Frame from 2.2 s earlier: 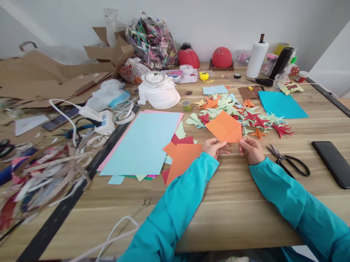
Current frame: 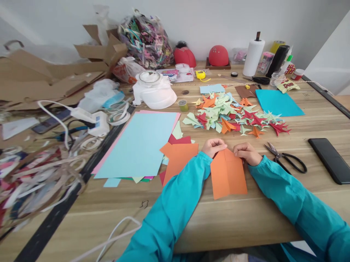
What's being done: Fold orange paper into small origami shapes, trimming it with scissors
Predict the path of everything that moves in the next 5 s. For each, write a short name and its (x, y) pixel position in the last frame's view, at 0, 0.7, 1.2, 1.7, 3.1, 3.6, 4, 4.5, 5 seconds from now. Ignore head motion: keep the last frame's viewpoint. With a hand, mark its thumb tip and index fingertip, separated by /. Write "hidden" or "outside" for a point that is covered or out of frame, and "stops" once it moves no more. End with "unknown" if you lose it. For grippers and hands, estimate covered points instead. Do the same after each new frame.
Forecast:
orange paper folded to a point: (228, 174) (229, 166) (243, 177) (248, 179) (239, 149) (241, 127) (237, 128) (231, 126) (232, 125)
left hand: (229, 146)/(223, 150) (224, 140)/(220, 143) (231, 153)/(227, 155) (229, 158)/(225, 161) (220, 136)/(218, 140) (230, 143)/(227, 142) (234, 149)/(230, 150) stops
right hand: (235, 155)/(237, 159) (242, 148)/(243, 152) (232, 157)/(237, 159) (235, 160)/(240, 161) (241, 136)/(236, 144) (233, 147)/(233, 146) (232, 149)/(232, 149) (239, 141)/(245, 143) (234, 143)/(234, 144)

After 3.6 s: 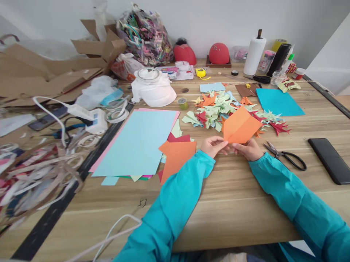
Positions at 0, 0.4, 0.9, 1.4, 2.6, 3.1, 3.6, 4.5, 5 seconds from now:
orange paper folded to a point: (241, 127) (237, 127) (231, 125) (232, 124) (236, 128) (241, 160) (227, 165) (230, 165) (226, 165)
left hand: (230, 142)/(226, 141) (234, 148)/(230, 149) (230, 146)/(227, 146) (232, 147)/(229, 147) (231, 144)/(228, 139) (229, 158)/(235, 144) (227, 149)/(227, 138) (227, 151)/(228, 148) (226, 151)/(227, 147)
right hand: (233, 146)/(233, 145) (231, 149)/(232, 148) (239, 140)/(245, 143) (234, 143)/(234, 144) (231, 147)/(232, 149) (238, 140)/(234, 144) (228, 150)/(230, 148) (233, 151)/(237, 151) (224, 169)/(226, 151)

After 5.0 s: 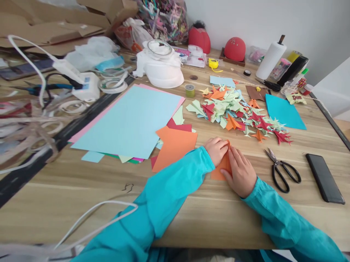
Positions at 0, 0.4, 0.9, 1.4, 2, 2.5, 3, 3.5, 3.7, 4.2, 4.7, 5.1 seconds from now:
right hand: (223, 168)/(227, 150) (221, 176)/(228, 151) unknown

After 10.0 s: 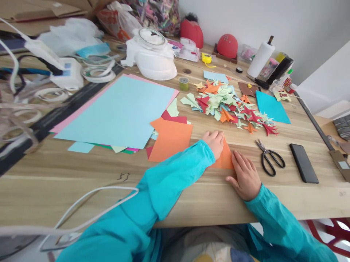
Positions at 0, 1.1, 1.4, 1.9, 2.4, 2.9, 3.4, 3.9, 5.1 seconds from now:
left hand: (222, 144)/(224, 137) (223, 145)/(222, 141) (221, 145)/(221, 143) (223, 144)/(221, 141) (223, 144)/(222, 141) (224, 143)/(223, 139) (216, 139)/(215, 138) (218, 142)/(217, 137) (223, 144)/(225, 142)
right hand: (226, 177)/(231, 156) (220, 146)/(222, 135) (221, 138)/(220, 132) (224, 146)/(223, 139) (231, 176)/(231, 162) (226, 138)/(221, 135) (222, 142)/(222, 139) (222, 142)/(221, 142) (225, 141)/(222, 130)

